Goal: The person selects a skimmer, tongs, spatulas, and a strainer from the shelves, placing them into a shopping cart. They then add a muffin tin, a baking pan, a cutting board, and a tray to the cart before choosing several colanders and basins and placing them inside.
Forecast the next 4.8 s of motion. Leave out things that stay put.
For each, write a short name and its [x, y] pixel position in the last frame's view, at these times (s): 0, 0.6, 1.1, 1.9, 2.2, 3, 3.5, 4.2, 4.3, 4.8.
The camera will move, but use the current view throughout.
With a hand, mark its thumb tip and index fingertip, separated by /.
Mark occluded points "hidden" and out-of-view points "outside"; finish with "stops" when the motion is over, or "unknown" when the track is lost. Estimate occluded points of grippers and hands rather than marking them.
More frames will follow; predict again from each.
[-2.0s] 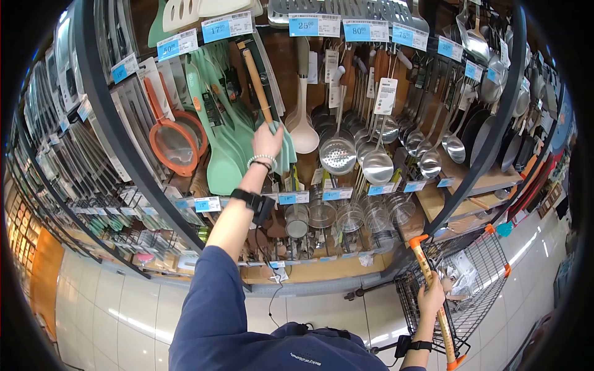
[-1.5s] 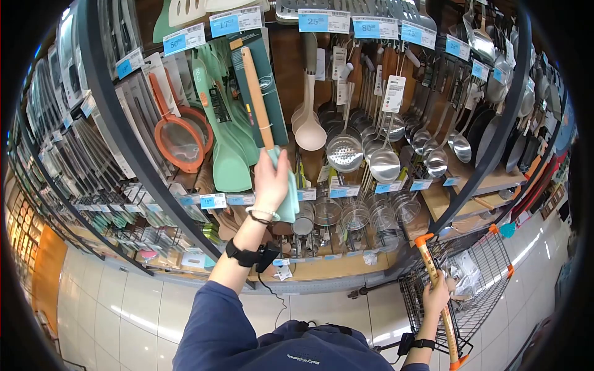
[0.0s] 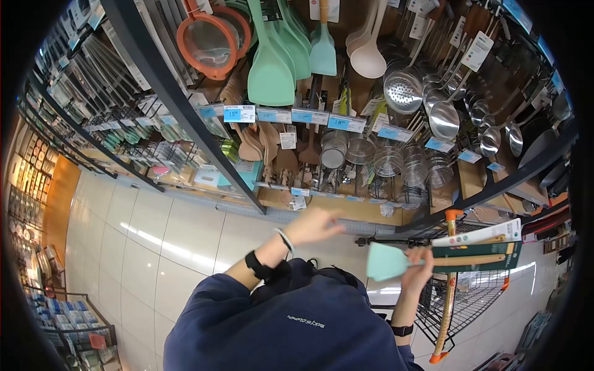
teal silicone spatulas with wooden handles on cards: [445, 257] [480, 295] [475, 285] [472, 283] [471, 284] [468, 285] [462, 275] [300, 229] [288, 231] [323, 246]
wooden spatulas: hidden hidden hidden hidden hidden [260, 181] [256, 186] [280, 203] [292, 201] [354, 193]
left hand: [339, 226]/[339, 212] [231, 112]/[231, 109] [233, 115]/[230, 113] [233, 103]/[230, 108] [222, 107]/[222, 106] [219, 111]/[225, 111] [208, 122]/[224, 126] [303, 189]/[320, 196] [319, 193]/[331, 195] [382, 193]/[395, 189]
right hand: [429, 251]/[423, 256] [472, 280]/[462, 293] [468, 270]/[459, 278] [463, 268]/[457, 269] [463, 270]/[457, 269] [461, 273]/[451, 282] [444, 264]/[439, 272] [347, 270]/[363, 253] [344, 271]/[361, 254] [391, 270]/[400, 264]

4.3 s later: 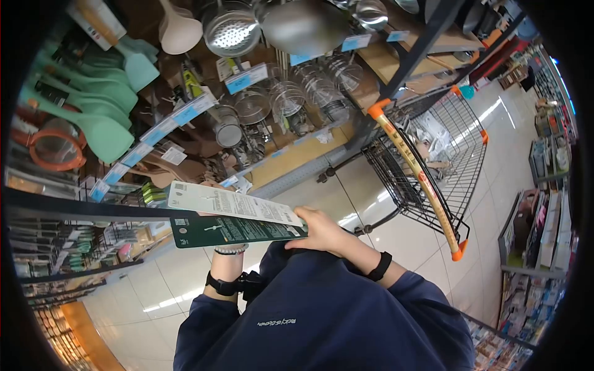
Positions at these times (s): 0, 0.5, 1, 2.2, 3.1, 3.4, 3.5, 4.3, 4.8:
black wire shopping cart with orange corners: [429, 160] [429, 160] [429, 160] [437, 138] [436, 125] [433, 127] [433, 128] [431, 133] [434, 133]
teal silicone spatulas with wooden handles on cards: [243, 223] [282, 214] [485, 147] [435, 160] stops
wooden spatulas: [221, 200] [267, 153] [461, 158] [419, 153] stops
metal mesh strainer: hidden hidden hidden [341, 110] [341, 110] [341, 110] [341, 110] [328, 126] [344, 133]
left hand: [202, 199]/[215, 191] [256, 155]/[274, 138] [305, 152]/[312, 148] [352, 153]/[348, 146] [328, 126]/[323, 114] [325, 129]/[322, 117] [325, 129]/[322, 117] [334, 134]/[325, 126] [351, 157]/[349, 152]
right hand: [290, 244]/[296, 217] [335, 215]/[342, 202] [480, 138]/[480, 142] [425, 179]/[434, 174] [435, 169]/[441, 165] stops

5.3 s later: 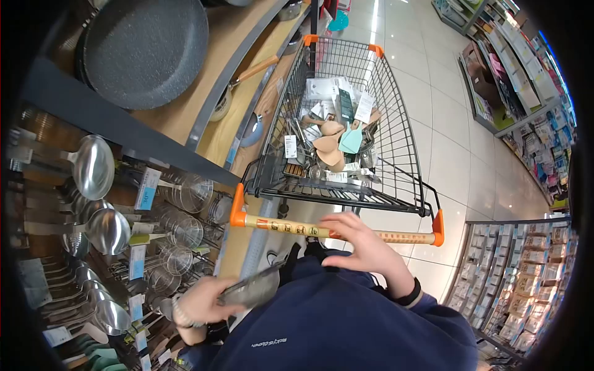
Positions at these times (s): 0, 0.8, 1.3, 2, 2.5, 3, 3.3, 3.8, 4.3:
black wire shopping cart with orange corners: [339, 134] [339, 134] [333, 137] [332, 152] [332, 168] [345, 172] [353, 173] [377, 196] [391, 234]
metal mesh strainer: [252, 288] [346, 89] [359, 85] [366, 122] stops
left hand: [245, 309]/[243, 285] [253, 184]/[246, 166] [296, 217]/[287, 222] [283, 245]/[278, 240] [282, 282]/[269, 270] [306, 298]/[294, 287] [334, 307]/[329, 297] [381, 311]/[378, 310] [404, 335]/[403, 335]
right hand: [326, 264]/[323, 227] [390, 162]/[390, 161] [367, 115]/[376, 103] [340, 262]/[344, 240] [336, 279]/[342, 266] [360, 285]/[365, 277] [384, 290]/[387, 282] [429, 302]/[426, 295] [443, 328]/[443, 321]

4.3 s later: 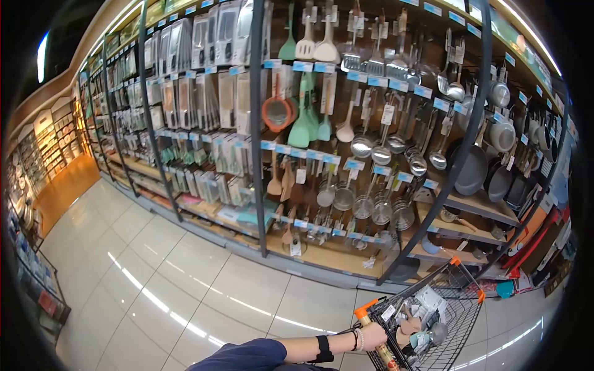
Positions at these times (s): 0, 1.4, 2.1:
black wire shopping cart with orange corners: [425, 320] outside [226, 327]
left hand: [372, 345]/[374, 342] outside outside

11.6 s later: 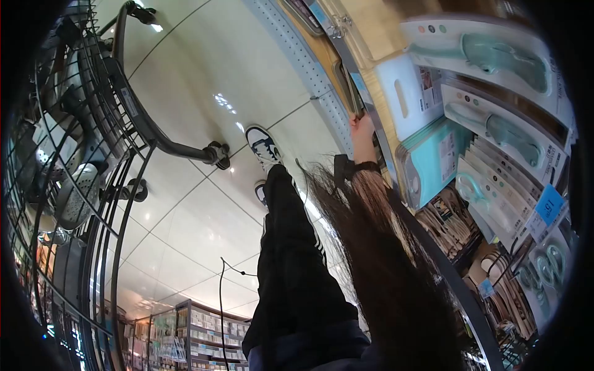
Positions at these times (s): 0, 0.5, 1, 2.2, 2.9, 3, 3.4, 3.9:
black wire shopping cart with orange corners: hidden [34, 197] hidden hidden hidden hidden hidden [22, 122]
olive rectangular baking pan with red label: hidden [309, 125] outside hidden hidden hidden hidden hidden

